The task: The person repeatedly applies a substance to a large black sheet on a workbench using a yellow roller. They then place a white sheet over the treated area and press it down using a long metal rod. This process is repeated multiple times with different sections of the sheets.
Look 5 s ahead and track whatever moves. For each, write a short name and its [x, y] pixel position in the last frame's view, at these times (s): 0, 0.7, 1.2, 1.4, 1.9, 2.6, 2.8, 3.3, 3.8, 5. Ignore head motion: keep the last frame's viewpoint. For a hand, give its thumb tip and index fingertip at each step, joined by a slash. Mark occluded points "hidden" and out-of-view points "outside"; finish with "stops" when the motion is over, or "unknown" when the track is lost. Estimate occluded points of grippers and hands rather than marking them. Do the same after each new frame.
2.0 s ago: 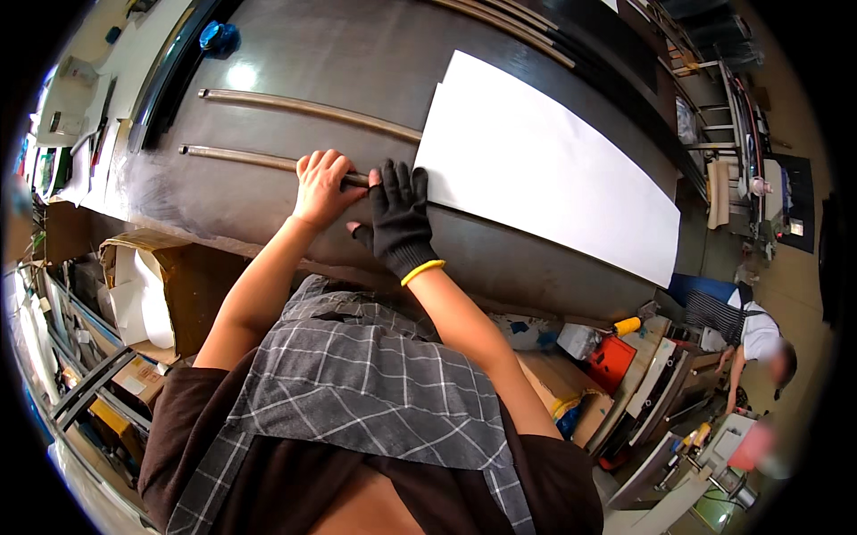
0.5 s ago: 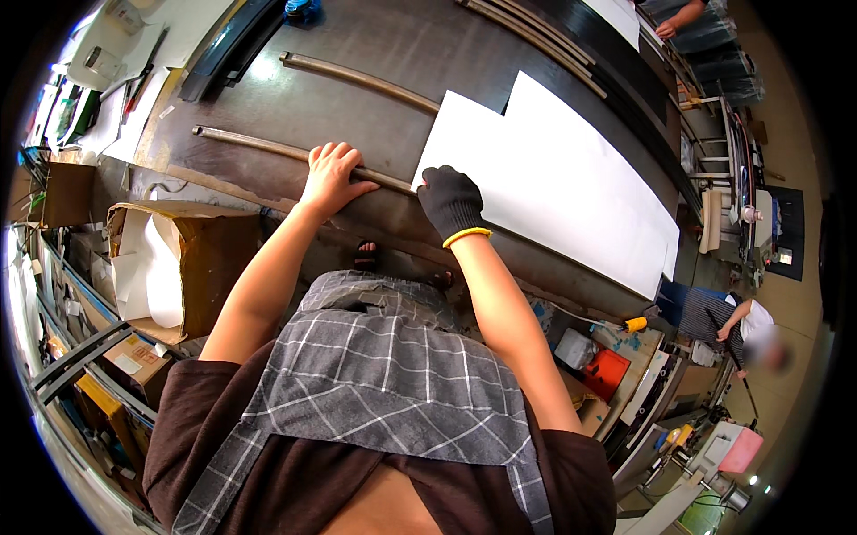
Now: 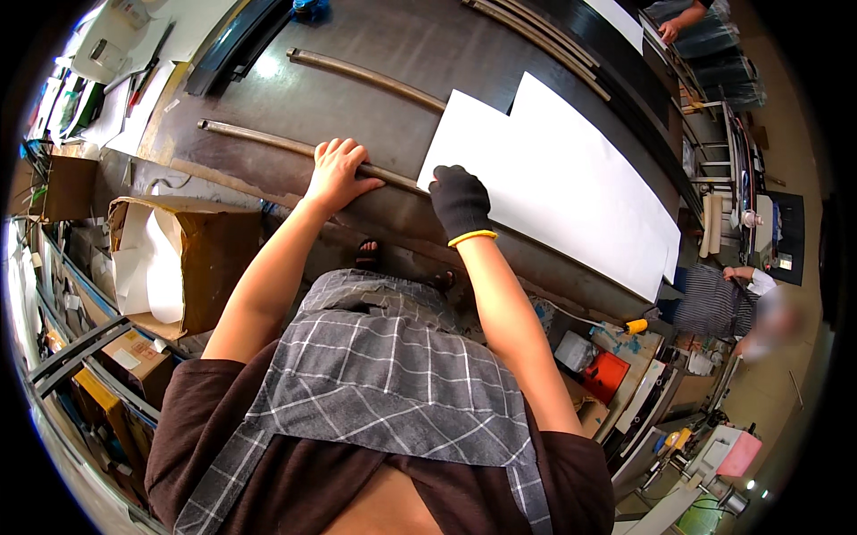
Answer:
long metal rod: [305, 148] [318, 177] [289, 166] [289, 166] [289, 166] [289, 166] [286, 166] [301, 168] [288, 168] [287, 159]
white backing sheet: [560, 194] [605, 266] [614, 266] [631, 292] [692, 240] [137, 277] [161, 279] hidden hidden hidden
yellow-handled sealing iron: [637, 325] [637, 325] [637, 325] [637, 325] [637, 325] [558, 309] [426, 256] [555, 297] [559, 302] [367, 224]
left hand: [376, 183]/[364, 164] [314, 186]/[306, 167] [569, 274]/[559, 265] [596, 285]/[589, 278] [619, 210]/[610, 191] [149, 211]/[137, 198] [254, 163]/[256, 142] [251, 162]/[252, 147] [240, 166]/[241, 149] [255, 165]/[256, 141]
right hand: [428, 184]/[437, 181] [645, 307]/[641, 307] [553, 264]/[574, 262] [645, 310]/[636, 307] [620, 280]/[615, 272] [545, 316]/[552, 319] [414, 280]/[433, 268] [540, 310]/[539, 309] [558, 324]/[555, 318] [369, 256]/[387, 233]

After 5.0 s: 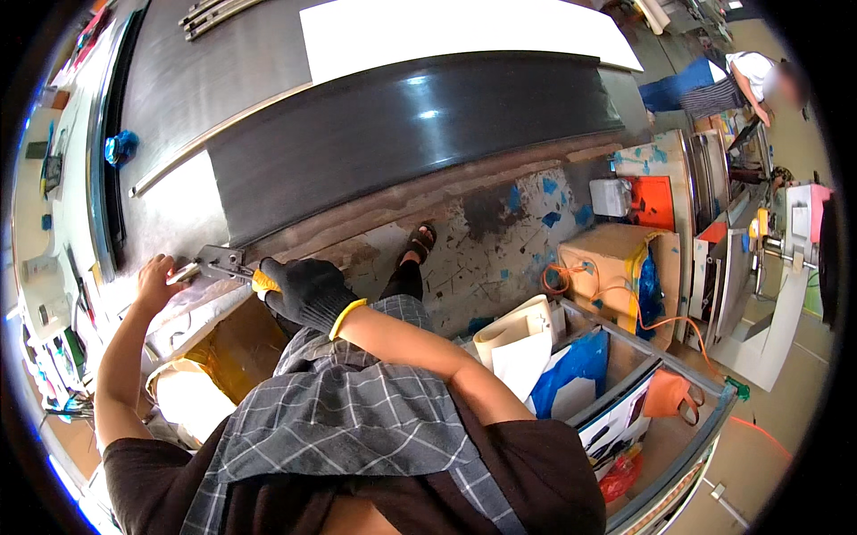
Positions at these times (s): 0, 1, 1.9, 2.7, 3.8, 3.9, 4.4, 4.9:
long metal rod: [185, 273] [196, 269] [189, 272] [181, 286] [209, 266] [208, 273] [168, 249] [294, 142]
long black sheet: [422, 120] [422, 120] [422, 120] [422, 120] [410, 124] [406, 132] [418, 117] [516, 51]
yellow-handled sealing iron: [250, 274] [278, 264] [257, 276] [638, 131] stops
left hand: [184, 289]/[169, 275] [189, 294]/[170, 279] [185, 289]/[169, 278] [170, 306]/[157, 295] [195, 286]/[180, 278] [193, 294]/[178, 286] [149, 275]/[131, 268] [281, 161]/[265, 149]
right hand: [288, 290]/[288, 258] [314, 280]/[312, 251] [286, 293]/[285, 257] [596, 114]/[614, 113] [427, 187]/[419, 185] [463, 184]/[440, 182] [465, 88]/[424, 100] [571, 53]/[541, 58]

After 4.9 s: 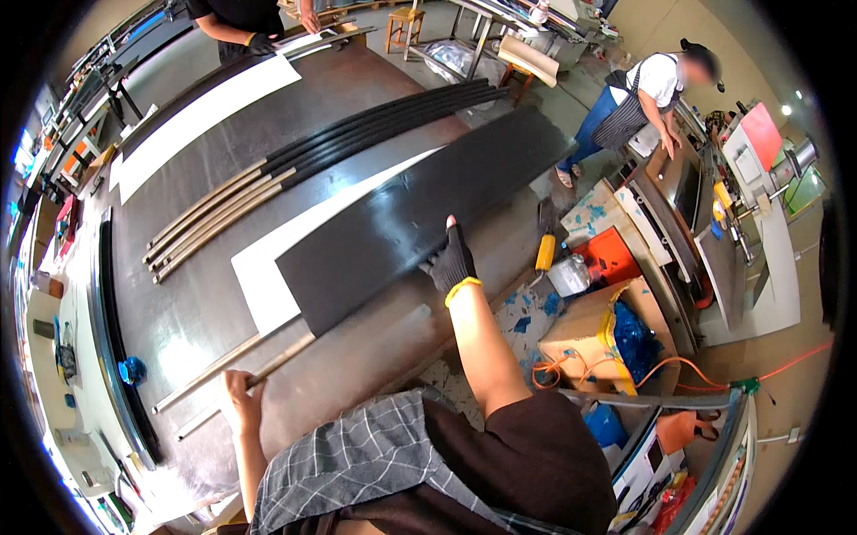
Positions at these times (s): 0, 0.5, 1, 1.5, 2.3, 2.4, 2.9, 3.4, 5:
long metal rod: [268, 368] [300, 371] [301, 364] [296, 366] [296, 366] [296, 366] [296, 366] [296, 366] hidden
long metal rod: [214, 370] [214, 370] [214, 370] [214, 370] [214, 370] [214, 370] [214, 370] [214, 370] [228, 439]
white backing sheet: [315, 221] [315, 221] [315, 221] [315, 221] [315, 221] [315, 221] [315, 221] [315, 221] [376, 256]
long black sheet: [422, 214] [431, 221] [442, 214] [442, 214] [442, 214] [442, 214] [442, 214] [442, 214] hidden
left hand: [263, 386]/[248, 381] [304, 380]/[290, 374] [314, 372]/[307, 373] [305, 410]/[297, 412] [304, 408]/[297, 412] [304, 408]/[297, 411] [304, 407]/[297, 411] [304, 408]/[297, 411] [266, 420]/[250, 416]
right hand: [453, 218]/[437, 224] [457, 239]/[449, 257] [376, 361]/[366, 356] [376, 371]/[372, 373] [385, 361]/[383, 368] [387, 361]/[385, 366] [384, 361]/[381, 369] [386, 362]/[382, 369] [285, 395]/[279, 382]

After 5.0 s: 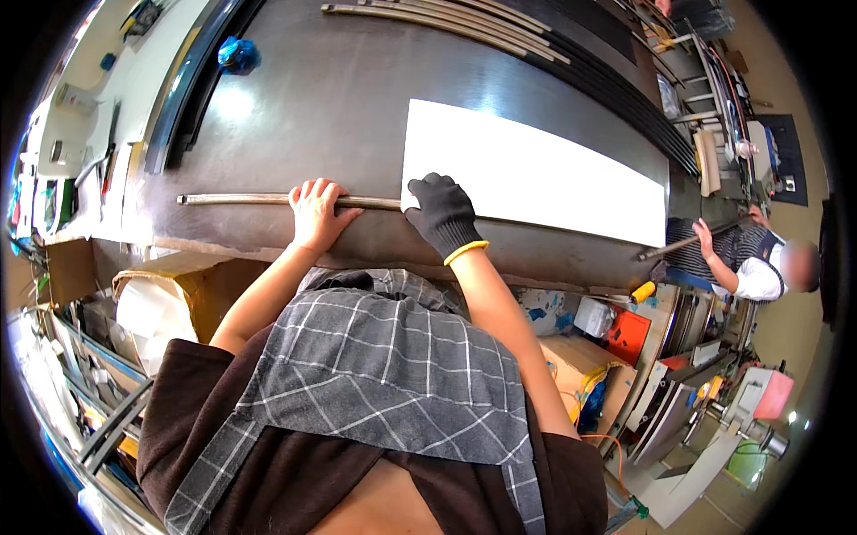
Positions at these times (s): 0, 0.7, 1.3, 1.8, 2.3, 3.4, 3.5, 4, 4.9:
long metal rod: [301, 199] [286, 203] [265, 218] [261, 226] [261, 226] [261, 226] [261, 226] [260, 224] [268, 228]
white backing sheet: [542, 174] [536, 178] [534, 185] [590, 228] [703, 275] [98, 386] [144, 361] [162, 337] hidden
yellow-handled sealing iron: [645, 289] [645, 289] [645, 289] [645, 289] [645, 289] [610, 318] [596, 289] [331, 272] [562, 270]
left hand: [358, 211]/[345, 195] [350, 215]/[336, 199] [317, 230]/[303, 213] [472, 232]/[468, 212] [596, 247]/[586, 240] [104, 318]/[104, 329] [150, 266]/[133, 261] [248, 225]/[241, 211] [226, 232]/[219, 219]
right hand: [412, 206]/[418, 191] [406, 201]/[411, 195] [510, 193]/[507, 191] [587, 268]/[603, 256] [713, 296]/[709, 285] [605, 302]/[606, 308] [583, 291]/[586, 293] [340, 290]/[355, 268] [556, 291]/[554, 289]

